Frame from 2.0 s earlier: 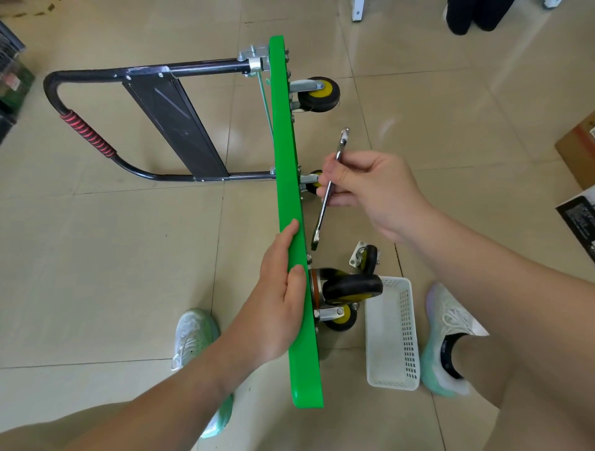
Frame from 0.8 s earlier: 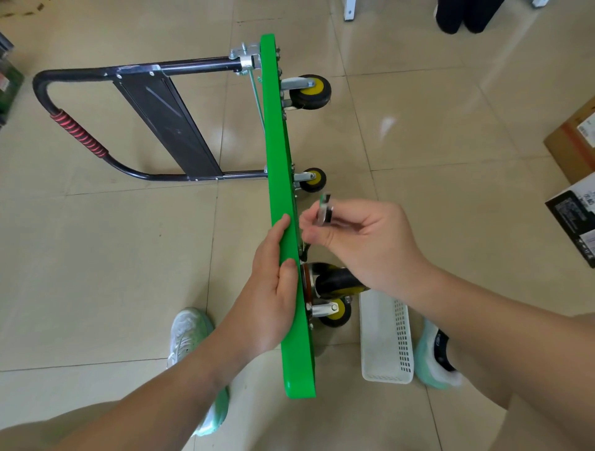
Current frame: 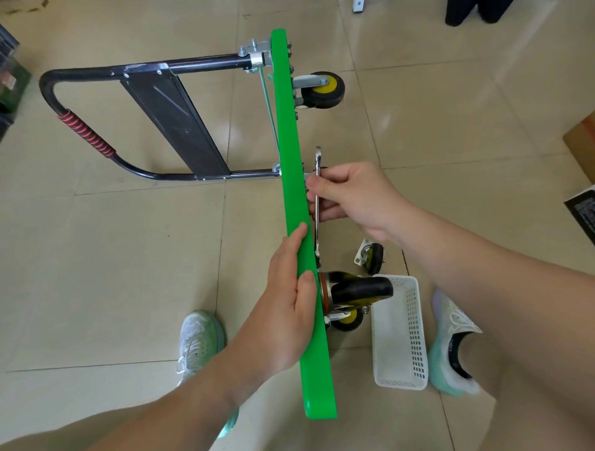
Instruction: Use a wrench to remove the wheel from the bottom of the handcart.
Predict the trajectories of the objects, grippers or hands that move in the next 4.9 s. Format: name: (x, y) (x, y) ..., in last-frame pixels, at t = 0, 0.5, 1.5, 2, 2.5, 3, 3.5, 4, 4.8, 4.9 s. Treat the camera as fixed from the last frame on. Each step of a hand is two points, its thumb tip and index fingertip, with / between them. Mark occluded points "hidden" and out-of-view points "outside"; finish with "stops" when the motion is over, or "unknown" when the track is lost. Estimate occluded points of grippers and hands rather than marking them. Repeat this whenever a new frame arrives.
silver combination wrench: (317, 206) (329, 219) (337, 195) (323, 202) (325, 206) (336, 260) (332, 201) (323, 206) (348, 208) (354, 192)
right hand: (308, 181)/(303, 185) (319, 219)/(316, 208) (327, 182)/(327, 167) (314, 178)/(312, 182) (317, 188)/(312, 187) (325, 275)/(324, 248) (327, 180)/(325, 172) (313, 192)/(309, 189) (338, 208)/(340, 186) (348, 178)/(349, 164)

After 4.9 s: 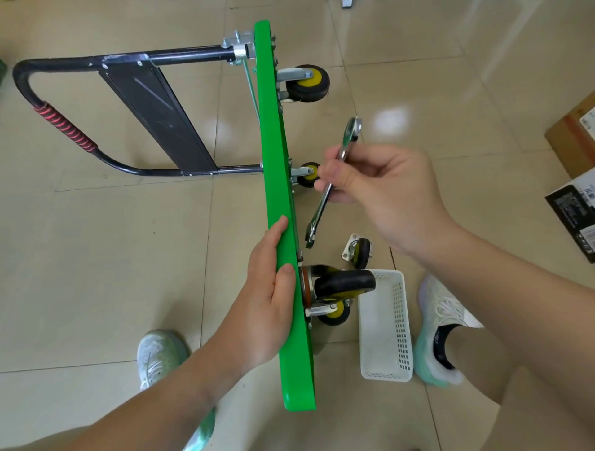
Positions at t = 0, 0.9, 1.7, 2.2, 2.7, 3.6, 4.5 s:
silver combination wrench: (331, 183) (306, 205) (317, 195) (303, 218) (300, 224) (304, 216) (322, 201)
left hand: (287, 260)/(284, 217) (287, 265)/(285, 217) (283, 263)/(285, 214) (283, 260)/(283, 210) (289, 255)/(284, 205) (295, 250)/(282, 207) (290, 247)/(286, 208)
right hand: (325, 170)/(326, 155) (297, 199)/(294, 190) (310, 175)/(309, 174) (294, 194)/(293, 198) (290, 204)/(289, 210) (295, 204)/(291, 203) (314, 185)/(312, 183)

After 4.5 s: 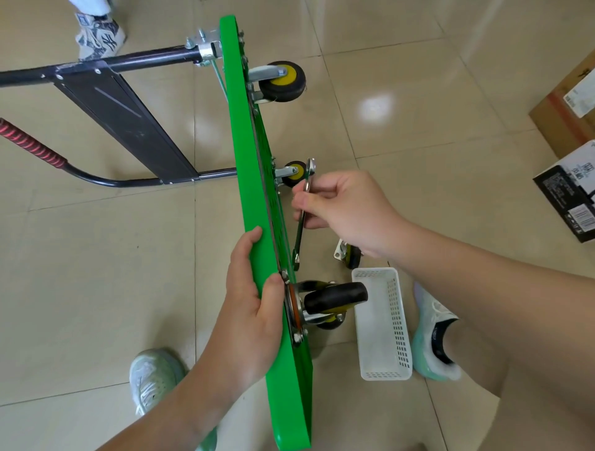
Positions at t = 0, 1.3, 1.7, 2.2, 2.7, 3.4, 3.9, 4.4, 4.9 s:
silver combination wrench: (303, 215) (285, 230) (294, 245) (288, 222) (283, 235) (284, 234) (296, 243) (291, 220) (284, 232)
right hand: (294, 198)/(291, 197) (276, 216)/(271, 217) (282, 247)/(276, 240) (279, 202)/(277, 205) (271, 216)/(271, 218) (274, 236)/(267, 227) (283, 244)/(278, 235) (283, 194)/(280, 199) (273, 214)/(274, 215)

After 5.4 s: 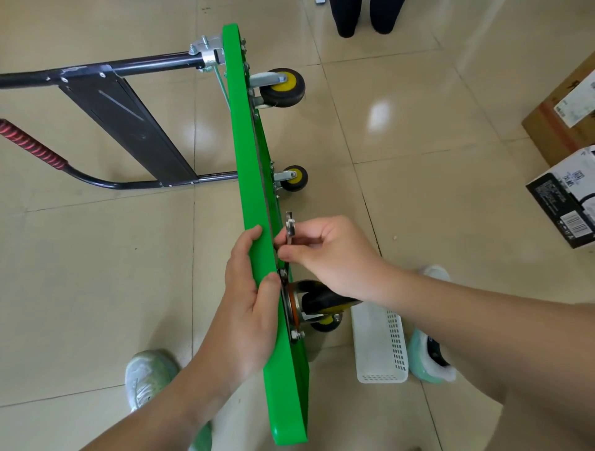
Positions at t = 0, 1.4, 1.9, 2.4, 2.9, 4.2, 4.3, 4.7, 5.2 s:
silver combination wrench: (288, 246) (282, 230) (296, 255) (298, 216) (282, 230) (287, 224) (285, 229) (287, 235) (301, 231)
right hand: (276, 253)/(269, 239) (272, 216)/(268, 217) (283, 265)/(279, 252) (292, 199)/(289, 195) (274, 215)/(271, 217) (279, 202)/(277, 209) (275, 209)/(275, 215) (278, 231)/(272, 223) (299, 223)/(295, 210)

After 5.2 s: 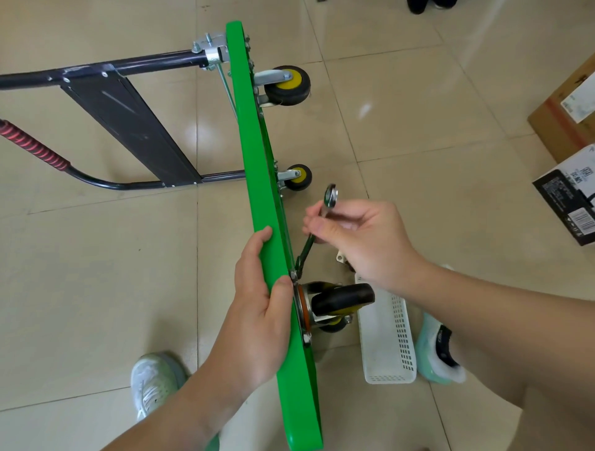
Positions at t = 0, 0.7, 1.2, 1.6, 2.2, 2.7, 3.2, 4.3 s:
silver combination wrench: (312, 232) (290, 233) (307, 258) (311, 218) (290, 233) (313, 259) (308, 218) (304, 230)
right hand: (310, 224)/(307, 211) (279, 215)/(276, 219) (299, 271)/(294, 254) (306, 198)/(303, 191) (280, 215)/(275, 215) (306, 271)/(303, 250) (301, 191)/(300, 195) (294, 222)/(292, 207)

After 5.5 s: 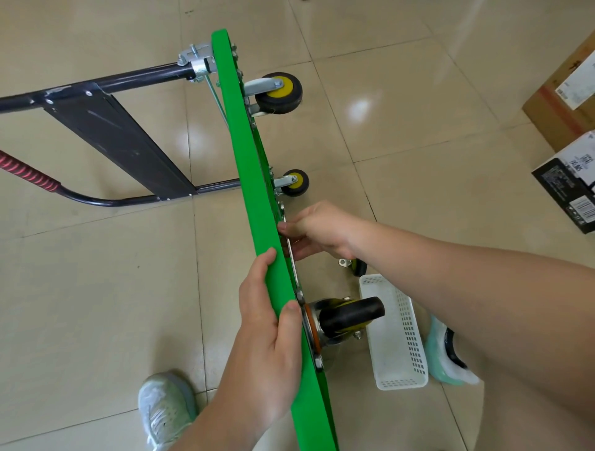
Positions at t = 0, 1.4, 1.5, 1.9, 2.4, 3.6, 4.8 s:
silver combination wrench: (291, 253) (301, 235) (295, 238) (293, 248) (292, 240) (318, 272) (297, 243)
right hand: (278, 229)/(280, 234) (292, 211)/(290, 212) (282, 213)/(284, 213) (282, 223)/(284, 226) (282, 217)/(284, 220) (314, 278)/(307, 255) (285, 218)/(286, 217)

